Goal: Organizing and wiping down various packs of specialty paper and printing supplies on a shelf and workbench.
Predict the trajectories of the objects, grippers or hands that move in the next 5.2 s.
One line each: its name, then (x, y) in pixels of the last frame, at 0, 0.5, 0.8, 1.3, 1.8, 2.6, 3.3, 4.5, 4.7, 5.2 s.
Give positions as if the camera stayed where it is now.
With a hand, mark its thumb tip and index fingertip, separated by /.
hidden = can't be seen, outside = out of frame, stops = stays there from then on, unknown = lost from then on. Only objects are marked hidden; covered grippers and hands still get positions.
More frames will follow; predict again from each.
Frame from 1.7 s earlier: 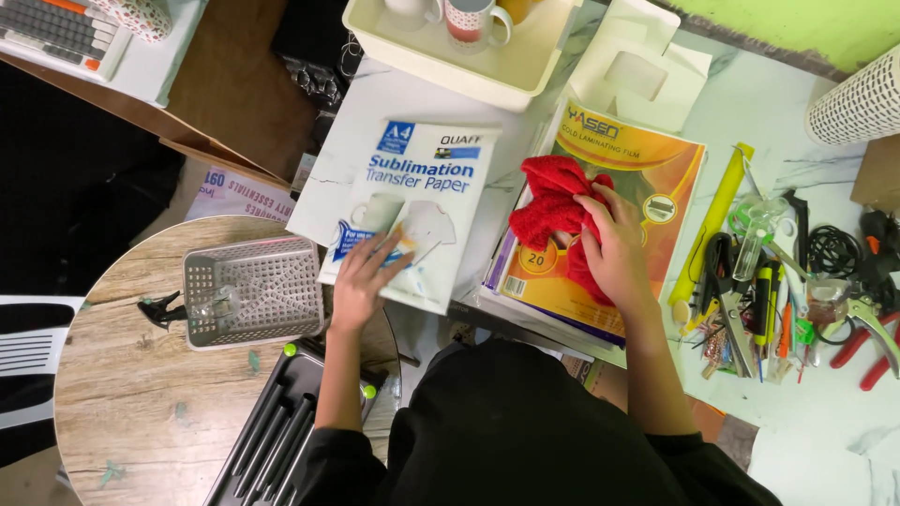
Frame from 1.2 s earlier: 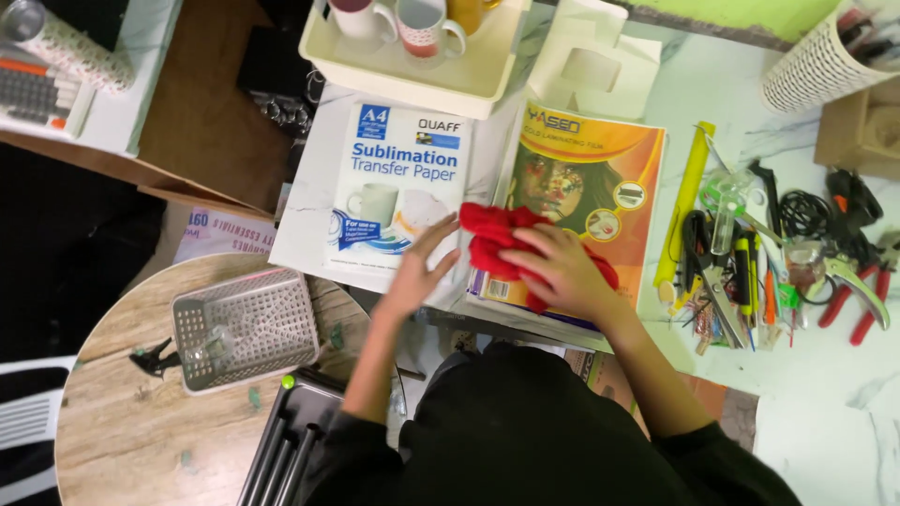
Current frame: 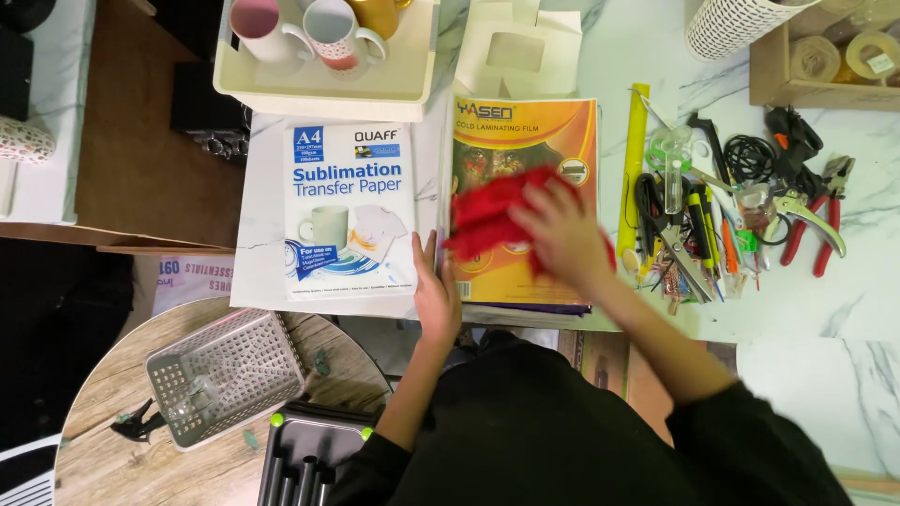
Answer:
red cloth: (506, 218) (528, 103) (530, 143) (663, 205) (471, 282) (466, 272) (469, 239) (610, 179) (620, 179) (521, 232)
orange Yasen laminating film pack: (523, 200) (510, 196) (512, 211) (525, 205) (516, 239) (545, 228) (499, 200) (475, 223) (422, 216) (349, 200)
left hand: (446, 261)/(412, 232) (455, 261)/(450, 233) (536, 310)/(502, 242) (522, 318)/(520, 273) (459, 286)/(484, 269) (427, 276)/(456, 254) (413, 260)/(430, 246) (413, 257)/(417, 233) (380, 266)/(380, 236) (355, 258)/(384, 225)
right hand: (532, 241)/(512, 208) (543, 124)/(535, 93) (553, 186)/(545, 155) (687, 217)/(696, 194) (494, 322)/(474, 291) (465, 315)/(454, 285) (469, 281)/(454, 263) (601, 195)/(615, 166) (603, 216)/(618, 184) (542, 257)/(539, 222)

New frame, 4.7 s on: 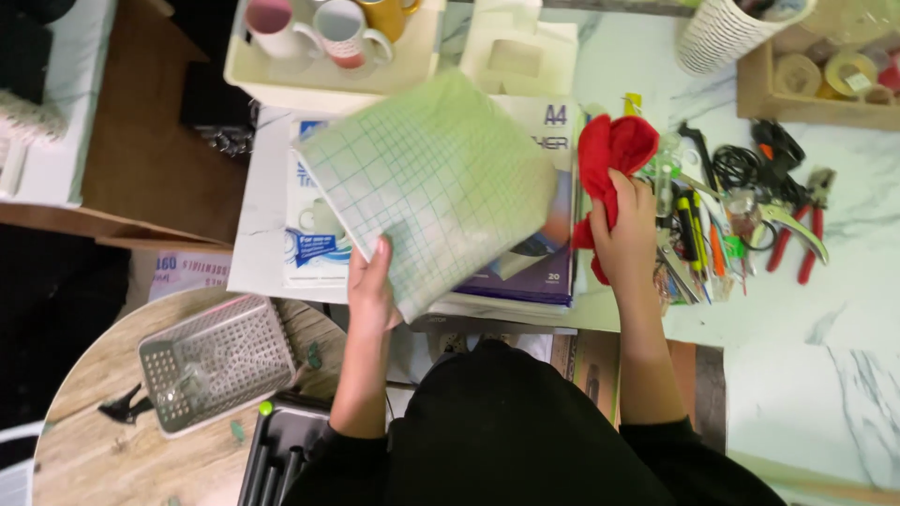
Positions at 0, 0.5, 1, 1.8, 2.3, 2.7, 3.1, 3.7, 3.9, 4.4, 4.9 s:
red cloth: (610, 169) (518, 213) (509, 220) (486, 126) (462, 233) (488, 169) (469, 230) (478, 102) (472, 123) (498, 190) (539, 123)
orange Yasen laminating film pack: (426, 190) (369, 162) (367, 213) (346, 223) stops
photo sticker pack with lighthouse picture: (517, 211) (517, 211) (517, 211) (560, 95) (522, 161) (517, 166) (511, 197) (516, 202) (508, 204) stops
left hand: (382, 243)/(382, 217) (358, 234)/(389, 200) (369, 288)/(398, 262) (466, 255)/(448, 223) (458, 275)/(454, 253) (481, 291)/(472, 252) (474, 292)/(472, 284) (478, 284)/(474, 282) (477, 285)/(474, 266) (495, 290)/(479, 254) (499, 290)/(488, 260)
right hand: (595, 204)/(609, 173) (537, 238)/(536, 203) (523, 245)/(521, 215) (473, 157)/(463, 128) (466, 253)/(450, 229) (499, 190)/(485, 152) (476, 256)/(462, 230) (483, 111)/(481, 83) (474, 152)/(468, 121) (521, 210)/(512, 179) (542, 152)/(545, 119)

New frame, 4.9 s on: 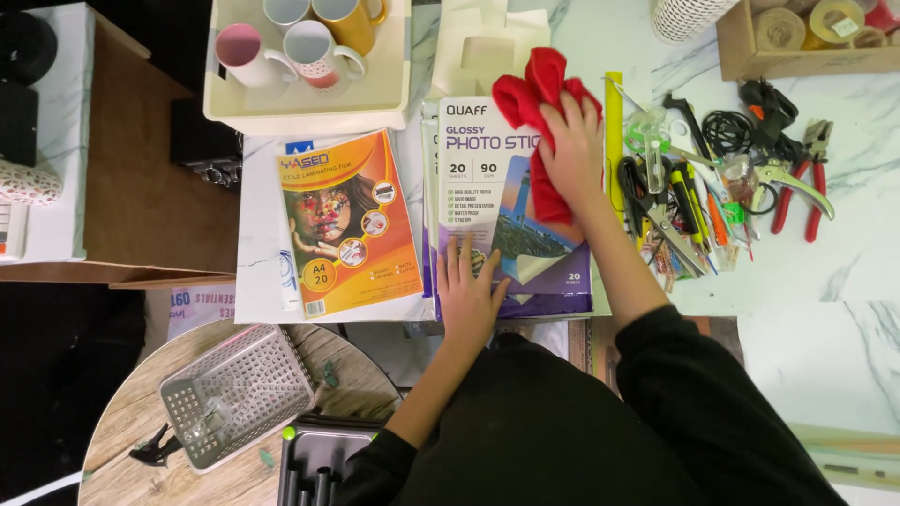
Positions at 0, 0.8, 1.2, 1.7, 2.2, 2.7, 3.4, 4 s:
red cloth: (539, 112) (613, 258) (618, 262) (625, 268) (672, 245) (558, 136) (516, 234) (450, 274)
photo sticker pack with lighthouse picture: (515, 200) (513, 210) (518, 219) (517, 214) (512, 168) (497, 212) (509, 204) (506, 203)
left hand: (507, 279)/(494, 250) (535, 301)/(534, 262) (534, 316)/(532, 284) (524, 290)/(518, 277) (405, 245)/(419, 234) (446, 270)/(449, 254) (443, 263)/(451, 249) (421, 264)/(439, 246)
right hand: (543, 141)/(544, 107) (636, 261)/(643, 241) (646, 262)/(647, 242) (652, 260)/(647, 235) (695, 256)/(706, 224) (556, 150)/(568, 105) (535, 245)/(517, 219) (472, 295)/(454, 273)

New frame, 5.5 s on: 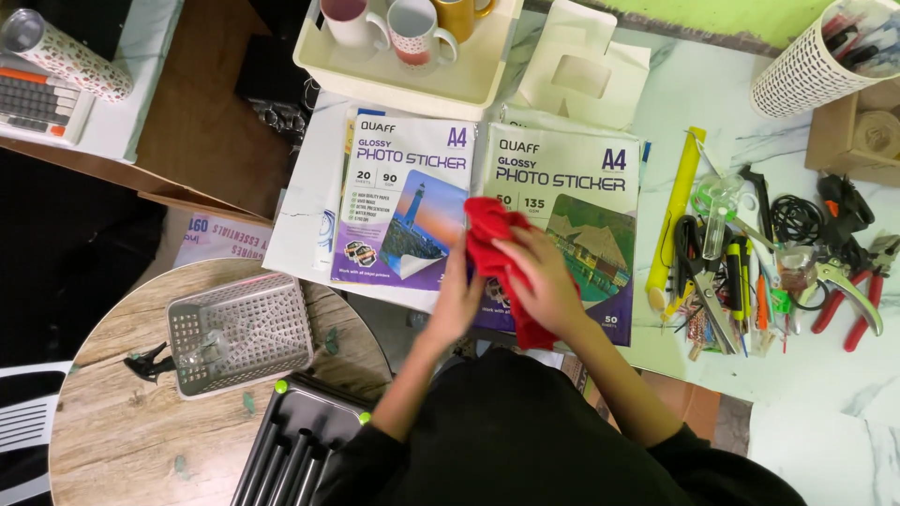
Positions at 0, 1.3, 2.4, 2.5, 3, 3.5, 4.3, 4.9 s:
red cloth: (503, 256) (596, 123) (503, 197) (504, 206) (618, 196) (704, 250) (502, 224) (493, 190)
photo sticker pack with tropical huts picture: (557, 231) (557, 231) (565, 198) (566, 193) (547, 196) (590, 216) (570, 196) (567, 205)
left hand: (480, 271)/(461, 232) (476, 259)/(477, 234) (485, 234)/(478, 210) (478, 234)/(473, 211) (499, 243)/(487, 208) (542, 316)/(576, 288) (478, 243)/(490, 226) (463, 240)/(490, 224)
right hand: (512, 269)/(501, 239) (593, 140)/(593, 103) (503, 237)/(501, 202) (496, 256)/(490, 222) (622, 242)/(623, 204) (732, 274)/(740, 239) (515, 264)/(497, 236) (501, 233)/(483, 206)

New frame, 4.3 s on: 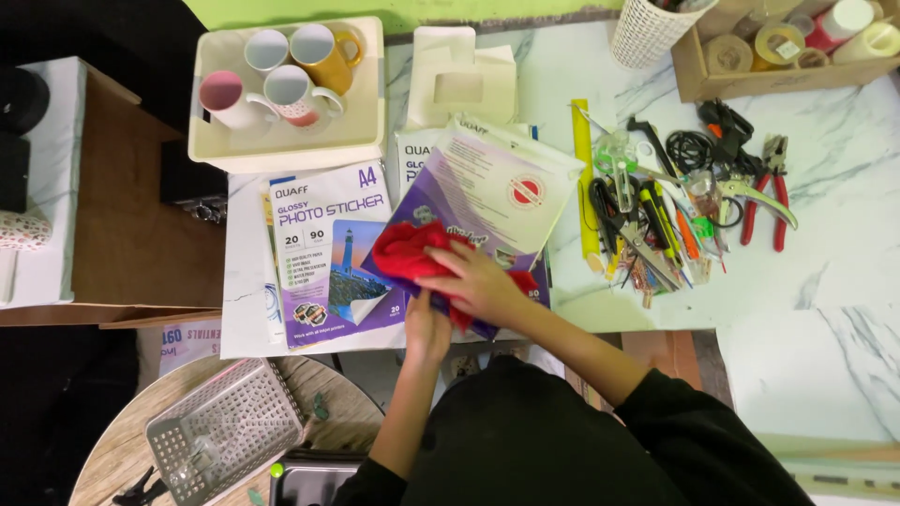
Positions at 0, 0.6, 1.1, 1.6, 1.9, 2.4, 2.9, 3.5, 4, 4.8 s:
red cloth: (427, 259) (412, 230) (484, 171) (525, 161) (505, 184) (450, 275) (438, 146) (453, 214) (484, 190) (597, 245)
photo sticker pack with tropical huts picture: (478, 218) (474, 227) (460, 231) (340, 223) (323, 259) (333, 273) stops
photo sticker pack with tropical huts picture: (422, 157) (422, 157) (422, 157) (422, 157) (422, 157) (422, 157) (422, 157) (422, 157) (422, 157) (491, 243)
left hand: (421, 281)/(430, 263) (403, 282)/(428, 261) (414, 280)/(427, 265) (334, 318)/(351, 313) (318, 336)/(327, 287) (419, 329)/(395, 285) (430, 299)/(410, 268) (425, 313)/(407, 294) (431, 310)/(424, 291) (519, 336)/(507, 286)
right hand: (451, 291)/(424, 270) (432, 267)/(406, 247) (510, 210)/(494, 187) (542, 194)/(524, 163) (522, 219)/(502, 192) (475, 313)/(440, 294) (445, 174)/(431, 151) (480, 229)/(466, 213) (503, 230)/(485, 206) (615, 272)/(616, 251)

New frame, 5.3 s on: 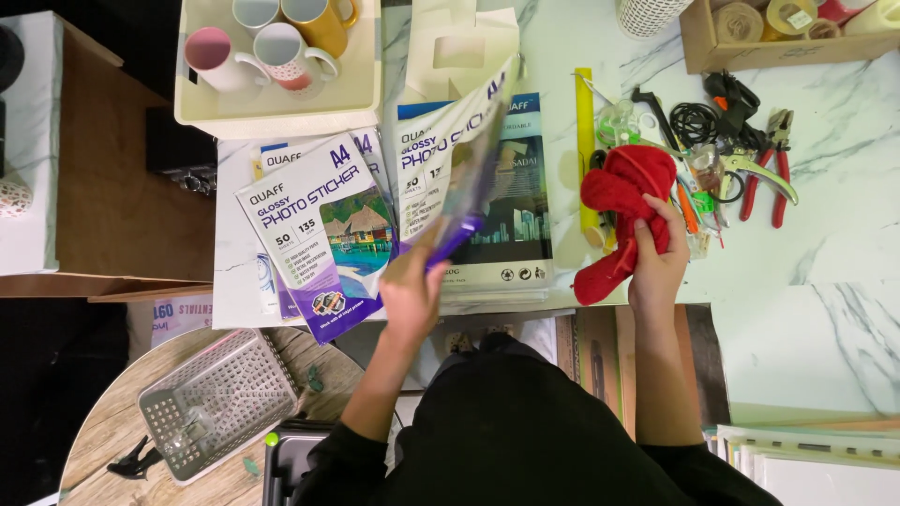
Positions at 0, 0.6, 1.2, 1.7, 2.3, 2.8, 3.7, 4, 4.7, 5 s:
red cloth: (624, 208) (584, 128) (384, 216) (476, 155) (413, 228) (526, 202) (455, 214) (459, 217) (430, 187) (416, 132)
photo sticker pack with tropical huts picture: (457, 176) (461, 209) (467, 197) (450, 209) (451, 202) (327, 186) (329, 235) (311, 228) stops
dark blue Quaff A4 paper pack: (485, 194) (485, 194) (485, 194) (485, 194) (485, 194) (485, 194) (485, 194) (485, 194) (487, 186) (480, 171)
left hand: (452, 266)/(434, 234) (370, 257)/(398, 243) (360, 256)/(391, 235) (359, 260)/(402, 238) (387, 257)/(404, 242) (345, 290)/(337, 283) (356, 316)/(365, 279) (325, 305)/(336, 275) (444, 259)/(400, 235) (449, 262)/(417, 234)
right hand: (636, 221)/(646, 199) (598, 142)/(610, 105) (407, 249)/(376, 223) (491, 197)/(480, 167) (464, 258)/(440, 233) (542, 215)/(542, 188) (474, 225)/(463, 202) (476, 227)/(465, 203) (454, 210)/(432, 186) (432, 167)/(414, 136)

